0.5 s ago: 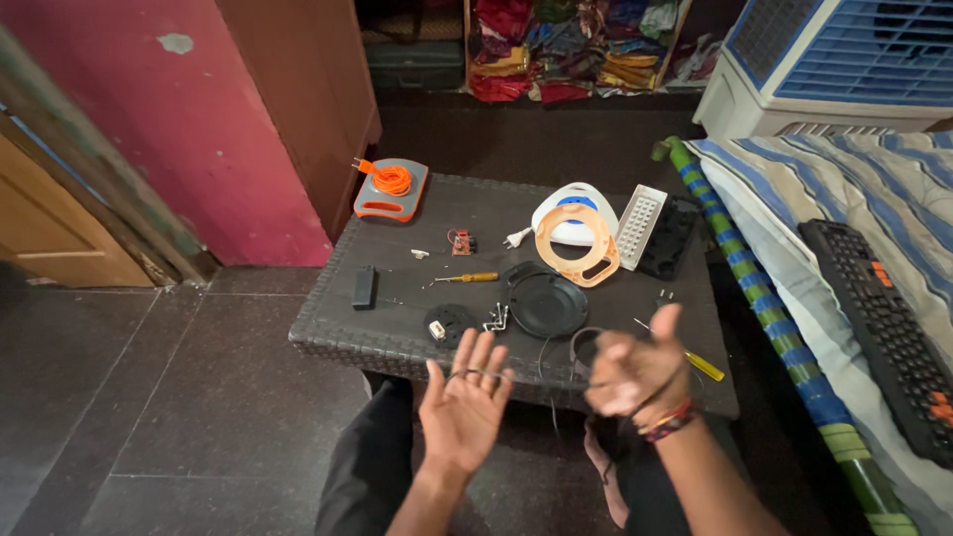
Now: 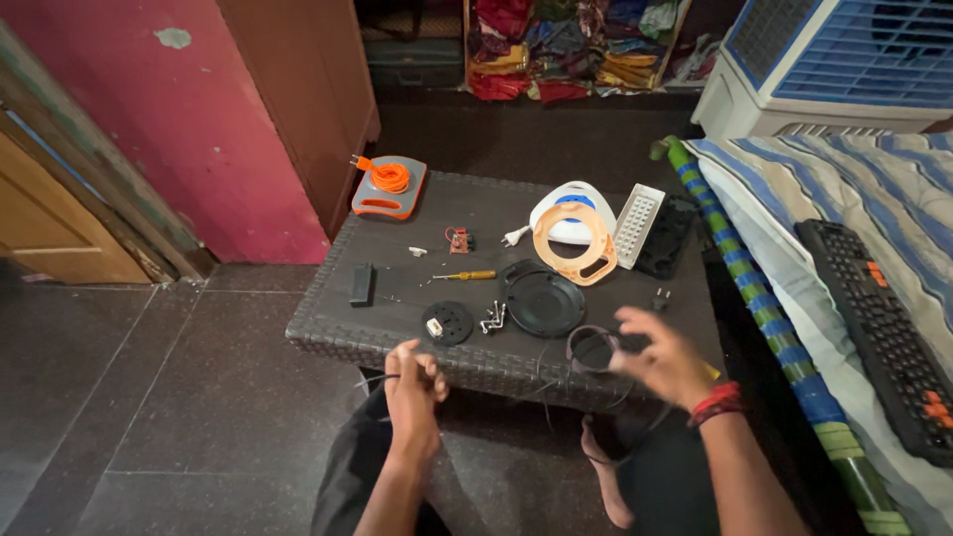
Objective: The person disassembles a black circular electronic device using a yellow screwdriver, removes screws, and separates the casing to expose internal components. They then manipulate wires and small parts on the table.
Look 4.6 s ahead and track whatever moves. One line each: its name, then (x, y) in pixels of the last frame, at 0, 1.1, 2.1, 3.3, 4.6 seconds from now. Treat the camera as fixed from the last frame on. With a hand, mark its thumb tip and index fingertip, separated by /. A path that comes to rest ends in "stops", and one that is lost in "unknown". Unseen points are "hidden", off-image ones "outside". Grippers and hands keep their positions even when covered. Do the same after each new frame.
thin black power cord: (514, 393) (529, 397) (505, 388) (510, 383) (513, 367)
left hand: (404, 349)/(418, 343) (525, 403)/(527, 369) (487, 373)/(492, 364) (500, 373)/(501, 357) (514, 357)/(516, 355)
right hand: (619, 363)/(626, 322) (542, 348)/(532, 374) (510, 374)/(503, 379) (511, 364)/(503, 370) (525, 348)/(516, 346)

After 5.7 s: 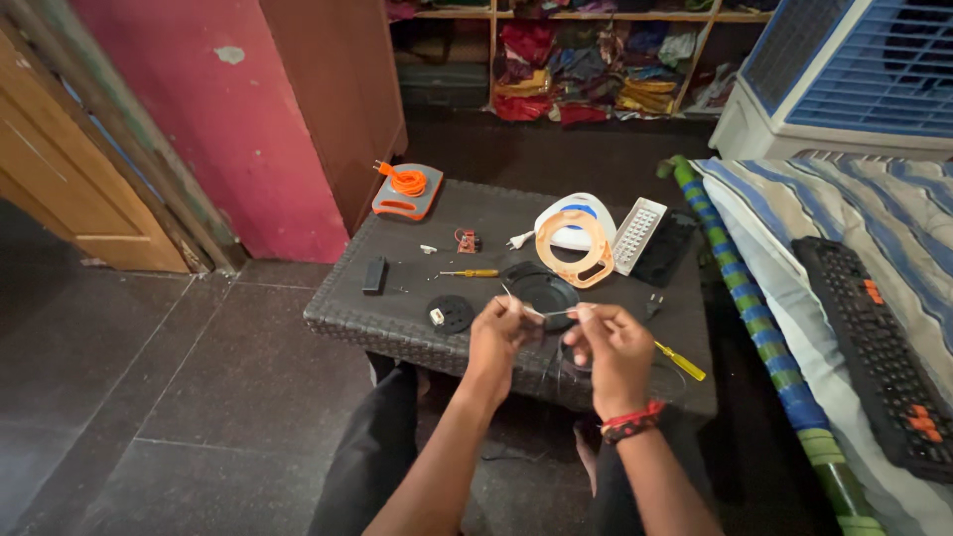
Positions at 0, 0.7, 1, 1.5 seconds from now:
thin black power cord: (551, 317) (529, 369) (524, 348) (544, 337)
left hand: (517, 303)/(524, 307) (526, 345)/(535, 344) (485, 317)/(494, 317) (527, 337)/(533, 332)
right hand: (586, 314)/(581, 313) (540, 337)/(536, 340) (542, 333)/(535, 336) (587, 311)/(578, 314)

